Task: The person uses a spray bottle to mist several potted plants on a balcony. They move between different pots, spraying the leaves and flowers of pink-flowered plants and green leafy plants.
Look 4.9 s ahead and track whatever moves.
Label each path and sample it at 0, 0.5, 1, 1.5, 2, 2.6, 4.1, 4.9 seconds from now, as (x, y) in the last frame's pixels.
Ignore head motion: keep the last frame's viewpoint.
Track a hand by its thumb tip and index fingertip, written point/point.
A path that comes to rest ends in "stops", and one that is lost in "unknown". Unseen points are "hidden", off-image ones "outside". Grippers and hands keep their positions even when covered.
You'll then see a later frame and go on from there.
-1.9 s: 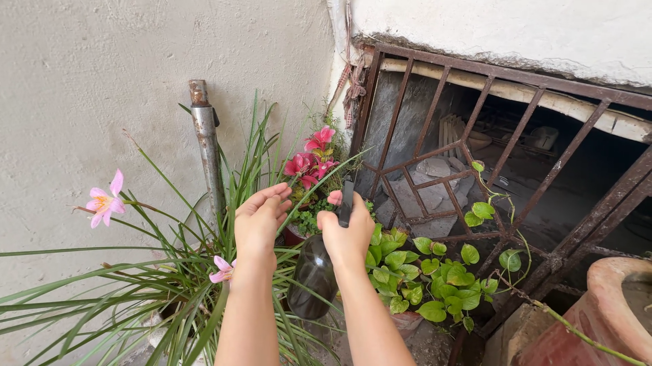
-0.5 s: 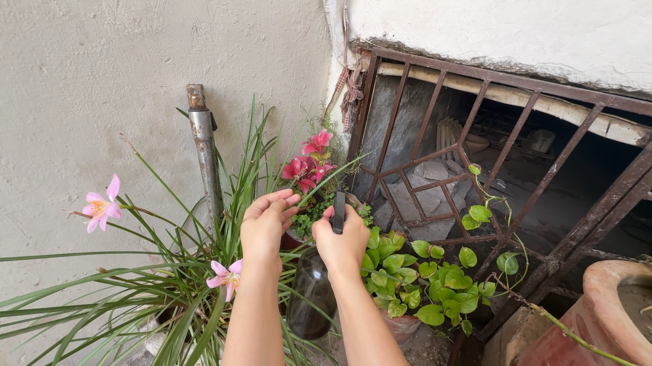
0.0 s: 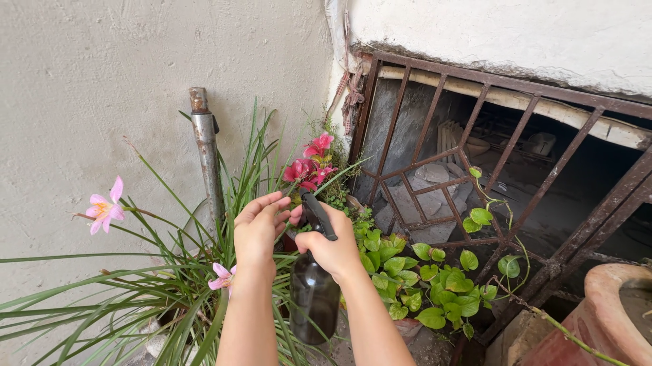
left hand: (273, 205)/(279, 194) (242, 207)/(247, 196) (254, 205)/(257, 194) (267, 201)/(274, 189) (270, 201)/(276, 189) (273, 203)/(276, 190) (274, 206)/(278, 193) (282, 203)/(286, 192)
right hand: (301, 241)/(296, 217) (293, 249)/(290, 237) (291, 234)/(295, 218) (312, 229)/(318, 227) (310, 229)/(318, 221) (307, 229)/(315, 220) (310, 226)/(321, 214) (312, 224)/(317, 218)

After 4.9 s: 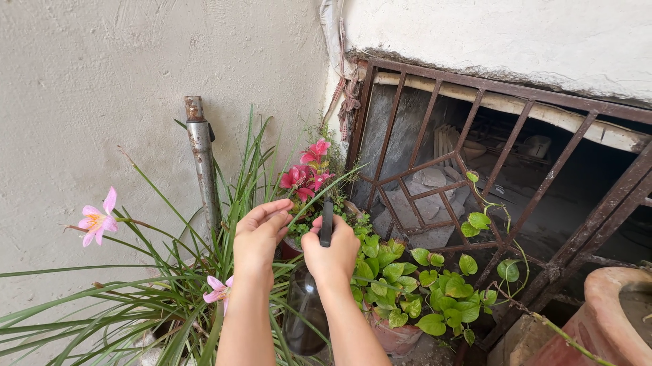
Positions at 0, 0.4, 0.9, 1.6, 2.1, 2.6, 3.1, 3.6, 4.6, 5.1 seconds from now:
dark spray bottle with black trigger: (307, 291) (312, 296) (308, 292) (309, 290) (304, 290) (301, 284) (299, 288) (312, 290) (355, 292) (360, 299)
left hand: (282, 213)/(287, 201) (281, 212)/(286, 202) (280, 212)/(285, 201) (276, 213)/(265, 191) (277, 210)/(281, 201) (275, 209)/(281, 200) (276, 209)/(282, 200) (281, 208)/(286, 199) (351, 218)/(355, 209) (363, 225)/(366, 215)
right hand: (314, 234)/(318, 227) (316, 239)/(322, 233) (314, 234)/(321, 226) (313, 236)/(322, 223) (306, 238)/(316, 224) (306, 229)/(312, 215) (303, 231)/(312, 219) (326, 232)/(338, 222) (381, 243)/(402, 241) (380, 241)/(402, 240)

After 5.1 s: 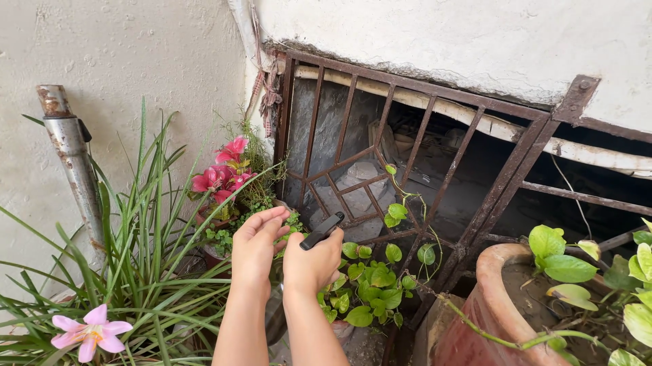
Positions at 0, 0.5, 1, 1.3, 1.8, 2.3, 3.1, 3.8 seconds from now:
dark spray bottle with black trigger: (277, 298) (275, 303) (272, 307) (270, 306) (276, 275) (260, 260) (261, 271) (259, 280)
left hand: (278, 220)/(283, 209) (277, 220)/(283, 210) (274, 220)/(281, 210) (274, 221)/(279, 210) (265, 232)/(278, 243) (218, 230)/(248, 238) (253, 212)/(267, 204) (265, 214)/(272, 204)
right hand: (297, 235)/(321, 232) (296, 238)/(320, 231) (287, 241)/(313, 237) (286, 240)/(312, 237) (294, 228)/(322, 221) (255, 230)/(294, 203) (272, 220)/(309, 210) (271, 222)/(303, 224)

